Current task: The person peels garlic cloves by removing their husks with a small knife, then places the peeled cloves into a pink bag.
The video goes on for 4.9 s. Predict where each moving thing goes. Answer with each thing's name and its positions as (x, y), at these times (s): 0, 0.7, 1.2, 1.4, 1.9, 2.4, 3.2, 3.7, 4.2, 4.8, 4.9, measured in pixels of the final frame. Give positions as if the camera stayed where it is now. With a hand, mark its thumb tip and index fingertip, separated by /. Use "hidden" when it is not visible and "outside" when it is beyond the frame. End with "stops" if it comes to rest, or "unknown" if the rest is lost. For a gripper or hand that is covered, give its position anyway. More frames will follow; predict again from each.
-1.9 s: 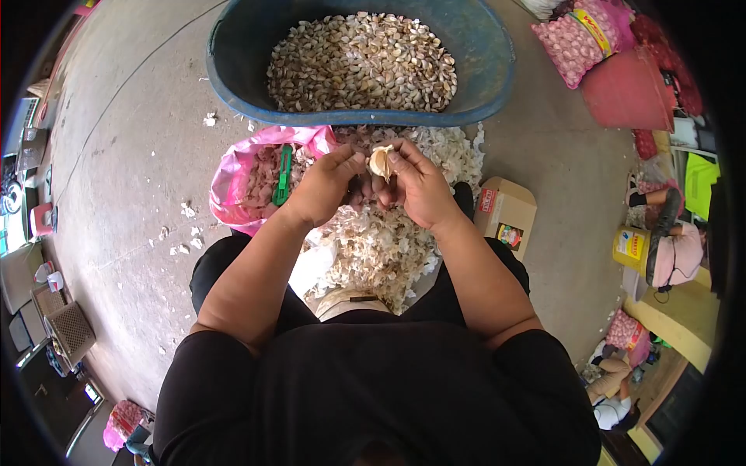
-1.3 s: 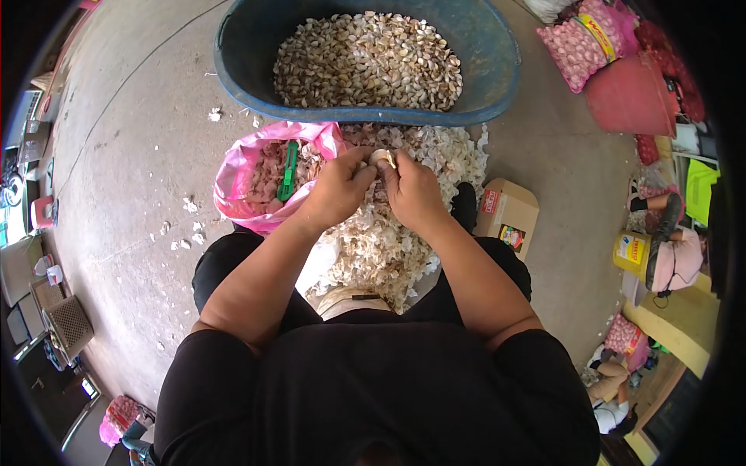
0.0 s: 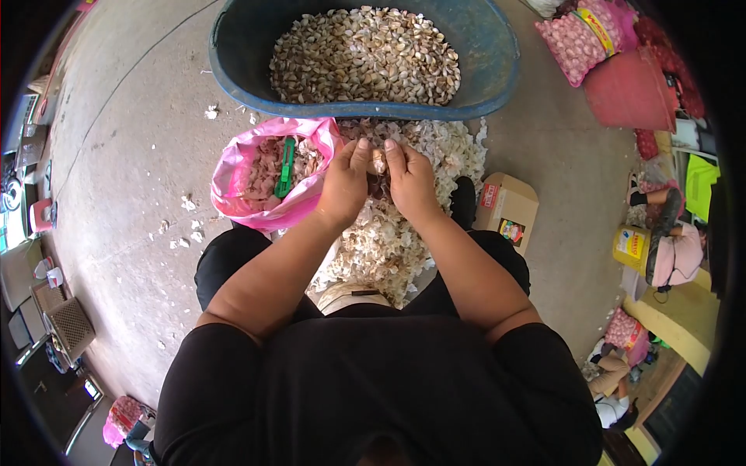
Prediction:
small cluster of garlic cloves: (378, 161) (377, 155) (381, 159) (384, 158) (384, 163) (385, 167) (397, 125) hidden hidden hidden hidden
green utility knife: (286, 167) (286, 167) (286, 167) (286, 167) (286, 167) (286, 167) (286, 167) (282, 170) (306, 163) (368, 182) (374, 170)
left hand: (367, 143)/(379, 153) (373, 153)/(380, 145) (368, 150)/(377, 155) (368, 150)/(378, 159) (374, 149)/(385, 162) (372, 153)/(385, 163) (359, 195)/(353, 165) (308, 265)/(300, 230) (273, 186)/(272, 182) (310, 154)/(298, 141) (301, 155)/(289, 143)
right hand: (388, 142)/(383, 159) (393, 142)/(387, 157) (369, 168)/(375, 150) (370, 170)/(376, 155) (369, 172)/(376, 155) (396, 152)/(384, 154) (406, 105)/(389, 108) (267, 179)/(281, 169) (301, 174)/(299, 154) (387, 187)/(367, 187) (381, 170)/(365, 186)

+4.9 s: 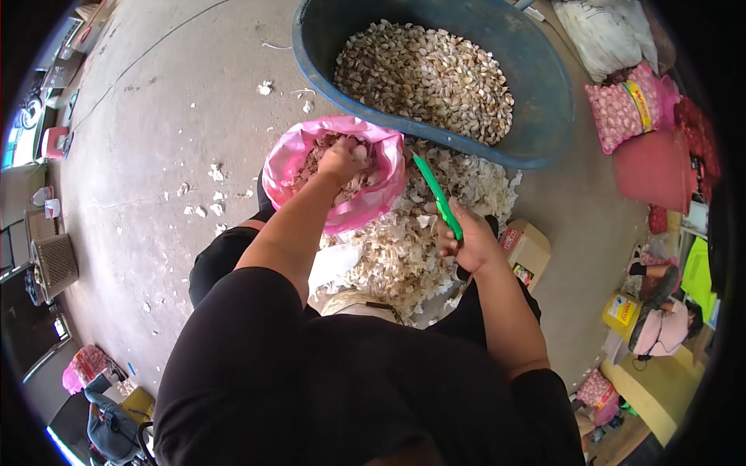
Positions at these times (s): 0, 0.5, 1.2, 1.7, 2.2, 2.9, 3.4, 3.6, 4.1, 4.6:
green utility knife: (438, 197) (410, 184) (449, 214) (463, 201) (446, 198) (358, 153) stops
white garlic bulb: (359, 153) (357, 148) (433, 162) (424, 184) (410, 174) (407, 174) (448, 205) (458, 202) (475, 209) (453, 198)
left hand: (362, 160)/(352, 145) (350, 130)/(347, 135) (444, 167)/(429, 146) (421, 149)/(438, 172) (414, 160)/(408, 156) (405, 169)/(404, 158) (452, 182)/(452, 188) (454, 163)/(469, 195) (474, 190)/(470, 197) (443, 166)/(455, 179)
right hand: (453, 201)/(432, 210) (424, 219)/(425, 203) (478, 243)/(478, 213) (495, 234)/(493, 206) (476, 227)/(465, 203) (412, 179)/(410, 174) (465, 211)/(457, 227) (507, 199)/(497, 212) (476, 201)/(473, 205) (470, 192)/(471, 196)

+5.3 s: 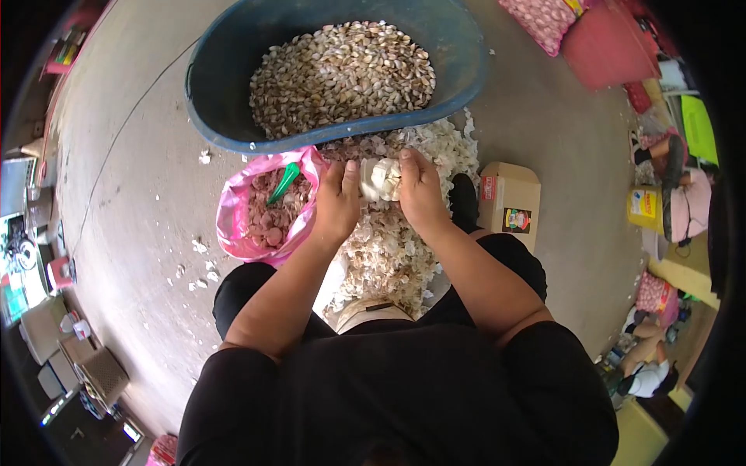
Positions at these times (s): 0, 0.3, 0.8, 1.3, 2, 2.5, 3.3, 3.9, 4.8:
white garlic bulb: (381, 179) (374, 194) (368, 186) (359, 187) (364, 177) (369, 188) (372, 191) (393, 173) (365, 192)
left hand: (354, 162)/(353, 166) (356, 171)/(368, 178) (358, 168)/(372, 183) (335, 168)/(360, 176) (332, 171)/(349, 177) (366, 173)/(370, 170) (351, 174)/(360, 179) (366, 217)/(356, 179) (353, 176)/(365, 180)
right hand: (404, 152)/(392, 169) (380, 176)/(385, 188) (379, 167)/(386, 175) (383, 160)/(387, 169) (363, 177)/(363, 173) (366, 175)/(368, 179) (378, 165)/(381, 177) (403, 148)/(392, 167) (358, 183)/(372, 187)

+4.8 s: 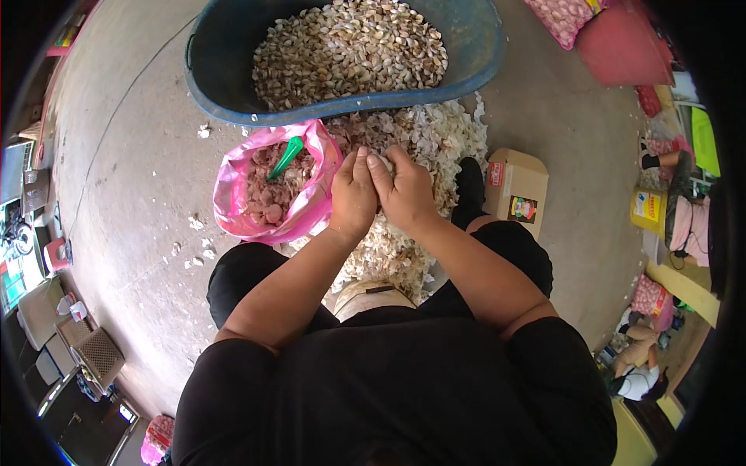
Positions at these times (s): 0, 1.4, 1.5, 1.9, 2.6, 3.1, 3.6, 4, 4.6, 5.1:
left hand: (364, 151)/(376, 156) (385, 170)/(383, 167) (383, 167)/(384, 166) (368, 147)/(374, 148) (381, 159)/(378, 158) (368, 158)/(378, 154) (364, 167)/(373, 156) (371, 167)/(374, 174) (369, 160)/(373, 166) (373, 168)/(375, 172)
right hand: (369, 159)/(383, 164) (394, 154)/(396, 161) (400, 144)/(401, 152) (387, 152)/(390, 166) (387, 154)/(391, 157) (400, 145)/(395, 145) (392, 156)/(383, 155) (382, 168)/(379, 163) (392, 150)/(385, 150) (399, 165)/(387, 153)

